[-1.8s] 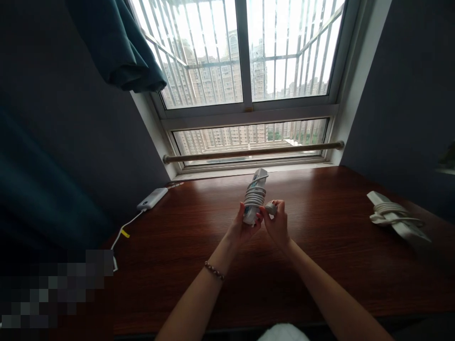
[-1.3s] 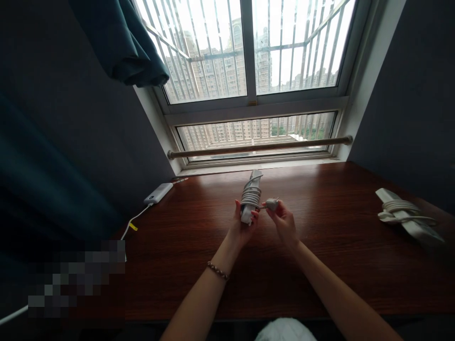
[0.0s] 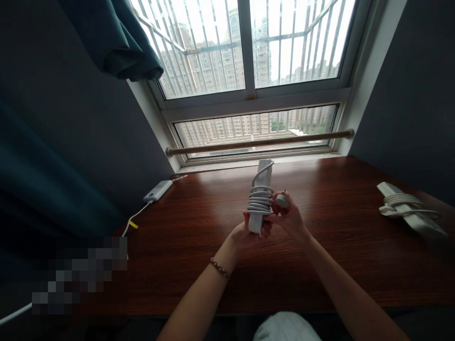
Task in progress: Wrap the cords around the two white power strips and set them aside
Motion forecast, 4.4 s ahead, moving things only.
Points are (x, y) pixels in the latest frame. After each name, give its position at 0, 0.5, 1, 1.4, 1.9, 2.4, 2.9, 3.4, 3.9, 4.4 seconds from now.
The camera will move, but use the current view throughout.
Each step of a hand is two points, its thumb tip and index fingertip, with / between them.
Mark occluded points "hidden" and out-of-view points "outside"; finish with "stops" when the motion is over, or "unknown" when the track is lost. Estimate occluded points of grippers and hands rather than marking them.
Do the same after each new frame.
white power strip with blue sockets: (260, 197) (262, 197) (255, 191) stops
left hand: (254, 208)/(265, 219) (255, 207)/(265, 210) (244, 204)/(268, 204) (243, 202)/(262, 198) (252, 201)/(263, 205) (257, 201)/(257, 199) (260, 205)/(256, 197) (255, 203)/(258, 204) (257, 206)/(258, 204) (264, 212)/(254, 201)
right hand: (265, 218)/(276, 202) (269, 213)/(268, 210) (291, 191)/(288, 198) (290, 191)/(291, 191) (274, 213)/(271, 203) (265, 215)/(271, 214) (267, 209)/(273, 212) (268, 207)/(270, 204) (268, 208)/(270, 201) (272, 210)/(263, 205)

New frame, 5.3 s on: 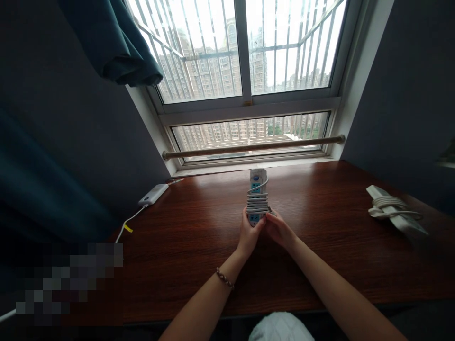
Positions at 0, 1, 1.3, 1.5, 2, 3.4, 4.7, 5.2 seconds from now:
white power strip with blue sockets: (257, 198) (257, 198) (258, 197) (257, 197) (257, 198) (256, 198) (242, 197) (245, 194)
left hand: (264, 218)/(252, 205) (263, 217)/(253, 205) (263, 217)/(253, 205) (263, 218)/(252, 205) (263, 218)/(252, 205) (262, 217)/(250, 206) (252, 211)/(255, 206) (259, 215)/(252, 206)
right hand: (267, 213)/(259, 206) (265, 214)/(260, 207) (265, 214)/(260, 206) (265, 214)/(260, 207) (265, 214)/(260, 208) (265, 214)/(259, 207) (257, 217)/(263, 203) (259, 218)/(260, 213)

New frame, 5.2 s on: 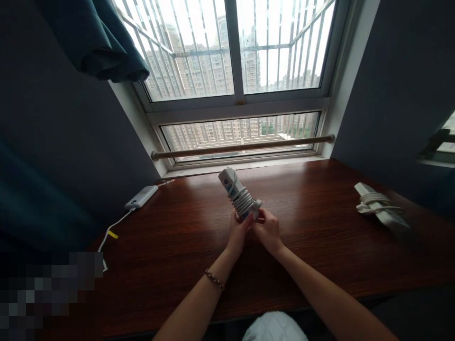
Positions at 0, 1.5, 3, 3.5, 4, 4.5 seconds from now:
white power strip with blue sockets: (238, 194) (343, 199) (347, 205) (347, 205) (347, 205) (351, 205)
right hand: (252, 219)/(253, 213) (355, 214)/(367, 211) (390, 219)/(395, 214) (390, 214)/(395, 210) (396, 212)/(416, 201) (366, 221)/(380, 208)

